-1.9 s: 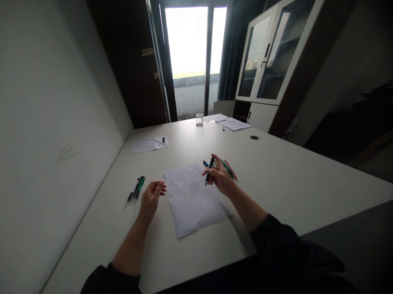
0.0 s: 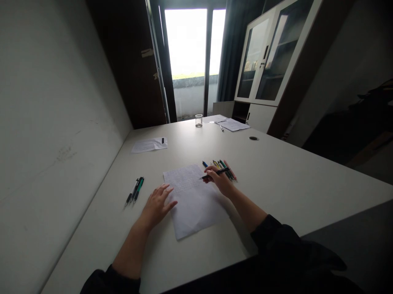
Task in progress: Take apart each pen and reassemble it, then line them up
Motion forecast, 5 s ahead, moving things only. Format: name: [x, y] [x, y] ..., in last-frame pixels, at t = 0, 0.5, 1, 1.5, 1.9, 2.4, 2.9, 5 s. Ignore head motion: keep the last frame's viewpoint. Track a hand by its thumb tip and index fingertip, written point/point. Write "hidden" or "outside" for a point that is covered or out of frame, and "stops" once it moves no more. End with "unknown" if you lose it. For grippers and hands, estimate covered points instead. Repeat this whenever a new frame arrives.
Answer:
right hand: [207, 172]/[206, 174] [201, 178]/[204, 183] stops

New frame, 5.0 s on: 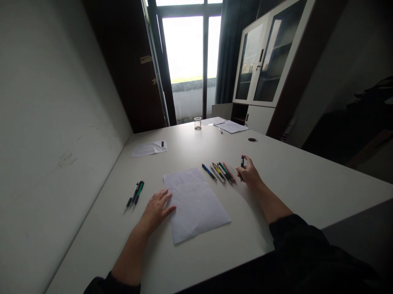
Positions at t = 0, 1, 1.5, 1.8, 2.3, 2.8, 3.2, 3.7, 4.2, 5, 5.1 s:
white pen barrel with black clip: [131, 198] [135, 195] [136, 194] [136, 183] [156, 195] [163, 186] [163, 188] [163, 188] [165, 188] stops
black pen grip sleeve: [129, 203] hidden hidden hidden [165, 199] [174, 191] [173, 194] [173, 194] [175, 192] stops
left hand: [174, 207]/[172, 194] [133, 197]/[132, 195] [136, 196]/[132, 201] [138, 188]/[138, 191] [158, 186]/[162, 187] [162, 183]/[151, 177] [161, 183]/[151, 178] [161, 184]/[152, 177] [163, 184]/[161, 179] [165, 185]/[165, 186] [165, 185]/[165, 186]

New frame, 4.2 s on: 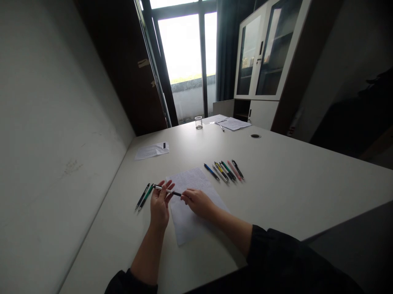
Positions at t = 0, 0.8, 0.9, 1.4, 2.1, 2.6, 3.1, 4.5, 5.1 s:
white pen barrel with black clip: [166, 190] [169, 191] [169, 192] [169, 192] [169, 192] [168, 191] [168, 191] [156, 192] [162, 191]
black pen grip sleeve: [177, 194] [179, 192] [179, 192] [179, 192] [180, 193] [179, 192] [179, 192] [168, 190] [173, 192]
silver pen tip cone: hidden hidden hidden hidden hidden hidden [184, 192] hidden [180, 206]
left hand: [165, 186]/[163, 182] [167, 187]/[167, 189] [167, 187]/[168, 189] [167, 187]/[167, 188] [167, 187]/[168, 189] [167, 187]/[168, 188] [167, 187]/[167, 188] [148, 190]/[150, 190] [156, 188]/[157, 189]
right hand: [183, 197]/[184, 202] [184, 193]/[186, 198] [184, 192]/[186, 197] [184, 194]/[185, 195] [185, 192]/[187, 199] [184, 194]/[186, 197] [185, 195]/[185, 194] [184, 200]/[179, 202] [182, 197]/[182, 194]

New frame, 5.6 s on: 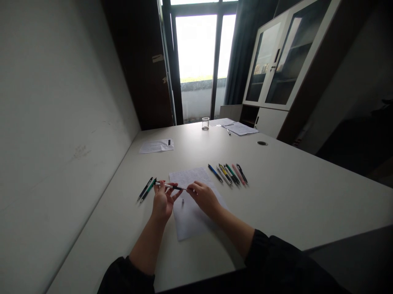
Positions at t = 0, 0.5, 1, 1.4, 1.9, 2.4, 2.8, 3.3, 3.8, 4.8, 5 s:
white pen barrel with black clip: [169, 185] [162, 185] [158, 185] [163, 185] [162, 185] [163, 185] [174, 186] [188, 186] stops
black pen grip sleeve: [179, 188] [173, 186] [170, 185] [174, 186] [173, 186] [173, 186] [185, 191] [195, 193] stops
small metal pen spring: [186, 189] [189, 187] [189, 199] stops
thin ink refill: hidden [182, 187] [177, 184] [183, 186] [189, 186] [192, 197] [195, 203] stops
left hand: [164, 181]/[164, 182] [155, 182]/[157, 182] [152, 182]/[153, 183] [157, 181]/[158, 182] [156, 180]/[157, 181] [157, 181]/[158, 182] [170, 181]/[171, 182] [189, 181]/[188, 182] [194, 185]/[193, 184] stops
right hand: [188, 190]/[188, 191] [190, 186]/[190, 188] [192, 199]/[192, 199] [188, 193]/[190, 190] [198, 187]/[198, 189] [201, 202]/[198, 202] [201, 197]/[201, 199] [210, 193]/[209, 195] [210, 195]/[209, 196] [208, 196]/[207, 197] [204, 195]/[202, 192]

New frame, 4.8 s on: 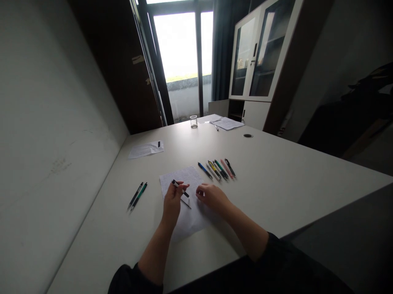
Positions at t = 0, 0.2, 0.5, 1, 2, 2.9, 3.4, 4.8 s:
white pen barrel with black clip: [180, 188] [177, 187] [176, 186] [175, 186] [165, 185] [205, 183] [202, 193] [199, 188]
left hand: [181, 186]/[182, 184] [178, 184]/[180, 183] [176, 184]/[178, 182] [172, 183]/[174, 181] [160, 182]/[159, 184] [161, 185]/[161, 185] [158, 212]/[163, 203] [175, 250]/[173, 228]
right hand: [198, 194]/[197, 195] [193, 194]/[191, 191] [189, 195]/[189, 193] [192, 194]/[192, 193] [193, 195]/[194, 189] [211, 186]/[207, 184] [210, 203]/[205, 194] [214, 200]/[209, 191]

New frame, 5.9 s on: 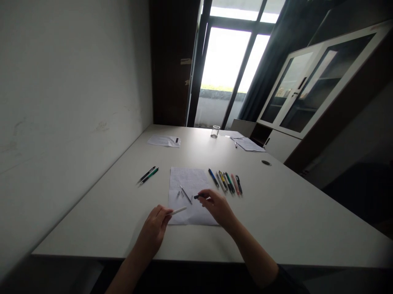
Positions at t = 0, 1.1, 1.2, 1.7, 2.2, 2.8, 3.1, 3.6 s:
white pen barrel with black clip: [176, 212] [175, 215] [174, 217] [173, 218] [170, 214] [167, 211] stops
black pen grip sleeve: [197, 197] [185, 213] [182, 214] [179, 216] [178, 210] [175, 207] stops
right hand: [200, 199]/[199, 196] [188, 214]/[186, 211] [185, 217]/[183, 213] [181, 218]/[179, 216] [195, 195]/[195, 190] [188, 196]/[186, 196] [184, 204]/[180, 203] [184, 204]/[178, 201]

